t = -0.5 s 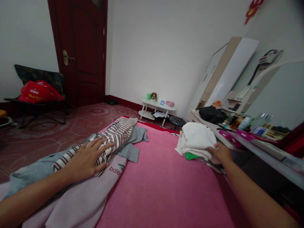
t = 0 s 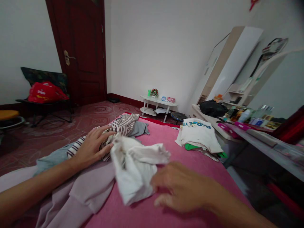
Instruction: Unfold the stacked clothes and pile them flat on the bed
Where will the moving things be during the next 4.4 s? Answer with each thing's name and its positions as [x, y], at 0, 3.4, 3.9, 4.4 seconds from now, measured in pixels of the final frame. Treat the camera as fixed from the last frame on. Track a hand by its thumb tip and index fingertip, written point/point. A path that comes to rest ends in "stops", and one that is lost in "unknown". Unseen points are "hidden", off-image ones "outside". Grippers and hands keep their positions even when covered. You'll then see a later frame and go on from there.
white T-shirt with blue lettering: [199, 134] [199, 134] [193, 133] [186, 132]

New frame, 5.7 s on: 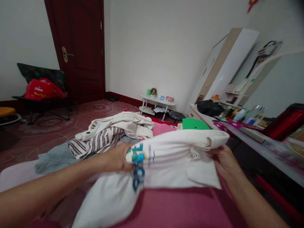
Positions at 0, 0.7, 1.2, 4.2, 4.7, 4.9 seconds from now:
white T-shirt with blue lettering: [159, 161] [156, 166] [151, 166] [110, 126] [109, 137] [109, 137]
green shirt: [195, 125] [195, 125] [195, 125] [195, 125] [195, 125] [187, 125]
left hand: [137, 171]/[139, 163] [140, 179]/[146, 174] [130, 169]/[133, 166] [101, 134]/[101, 121] [123, 134]/[122, 122] [123, 134]/[123, 123]
right hand: [209, 143]/[207, 139] [174, 175]/[167, 171] [178, 171]/[175, 164] [158, 114]/[158, 106] [190, 138]/[193, 133] [203, 135]/[207, 136]

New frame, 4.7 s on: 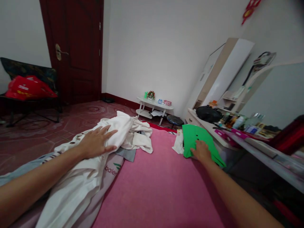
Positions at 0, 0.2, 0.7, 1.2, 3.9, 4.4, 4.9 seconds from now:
green shirt: [199, 141] [198, 141] [196, 137] outside [154, 190] [155, 188] [140, 186]
left hand: [116, 145]/[117, 130] [116, 145]/[117, 131] [116, 146]/[116, 131] [126, 208]/[133, 185] [108, 139]/[107, 133] [123, 226]/[138, 179] unknown
right hand: [193, 148]/[195, 142] [207, 146]/[211, 146] [203, 136]/[205, 135] [171, 203]/[165, 191] [214, 178]/[215, 171] [197, 191]/[188, 168] [189, 153]/[185, 150]

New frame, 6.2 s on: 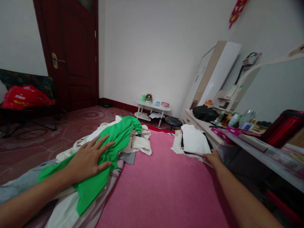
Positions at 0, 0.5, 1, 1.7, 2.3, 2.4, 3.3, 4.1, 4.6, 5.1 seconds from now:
white sleeveless top: [195, 140] [195, 142] outside outside outside outside [153, 189] outside outside [102, 139]
left hand: [111, 161]/[115, 143] [110, 160]/[114, 143] [118, 173]/[122, 161] [132, 196]/[124, 198] [100, 181]/[97, 182] [106, 175]/[108, 169] [144, 209]/[145, 187] outside/[134, 184] outside/[128, 215] [112, 142]/[111, 131]

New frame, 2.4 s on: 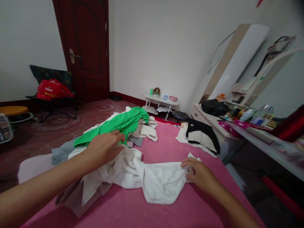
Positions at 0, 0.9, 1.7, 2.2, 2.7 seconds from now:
white sleeveless top: [154, 177] [158, 155] [158, 177] [150, 175] [118, 122]
left hand: [122, 146]/[124, 143] [150, 172]/[152, 160] [137, 184]/[143, 157] [118, 185]/[139, 170] [125, 125]/[124, 118]
right hand: [191, 175]/[181, 166] [178, 175]/[174, 163] [188, 182]/[190, 158] [185, 159]/[180, 159] [151, 135]/[152, 126]

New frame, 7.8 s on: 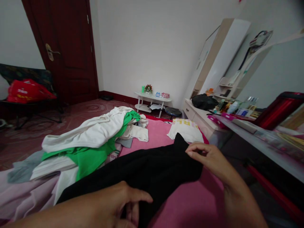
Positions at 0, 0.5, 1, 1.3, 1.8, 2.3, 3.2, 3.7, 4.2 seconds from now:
black and beige long-sleeved top: [143, 174] [150, 180] [156, 184] [149, 183] [154, 174] [156, 168] [153, 167] [110, 98] hidden
left hand: outside/[152, 207] [141, 182]/[149, 160] [142, 191]/[151, 182] [129, 161]/[132, 154] [142, 165]/[148, 151] [142, 153]/[145, 154] [119, 218]/[130, 199] [79, 101]/[78, 97] unknown
right hand: [188, 153]/[186, 155] [175, 166]/[178, 174] [186, 164]/[181, 150] [185, 159]/[185, 159] [192, 141]/[197, 134] [203, 139]/[203, 138] [177, 165]/[173, 155] [150, 99]/[160, 85] [143, 140]/[146, 134]

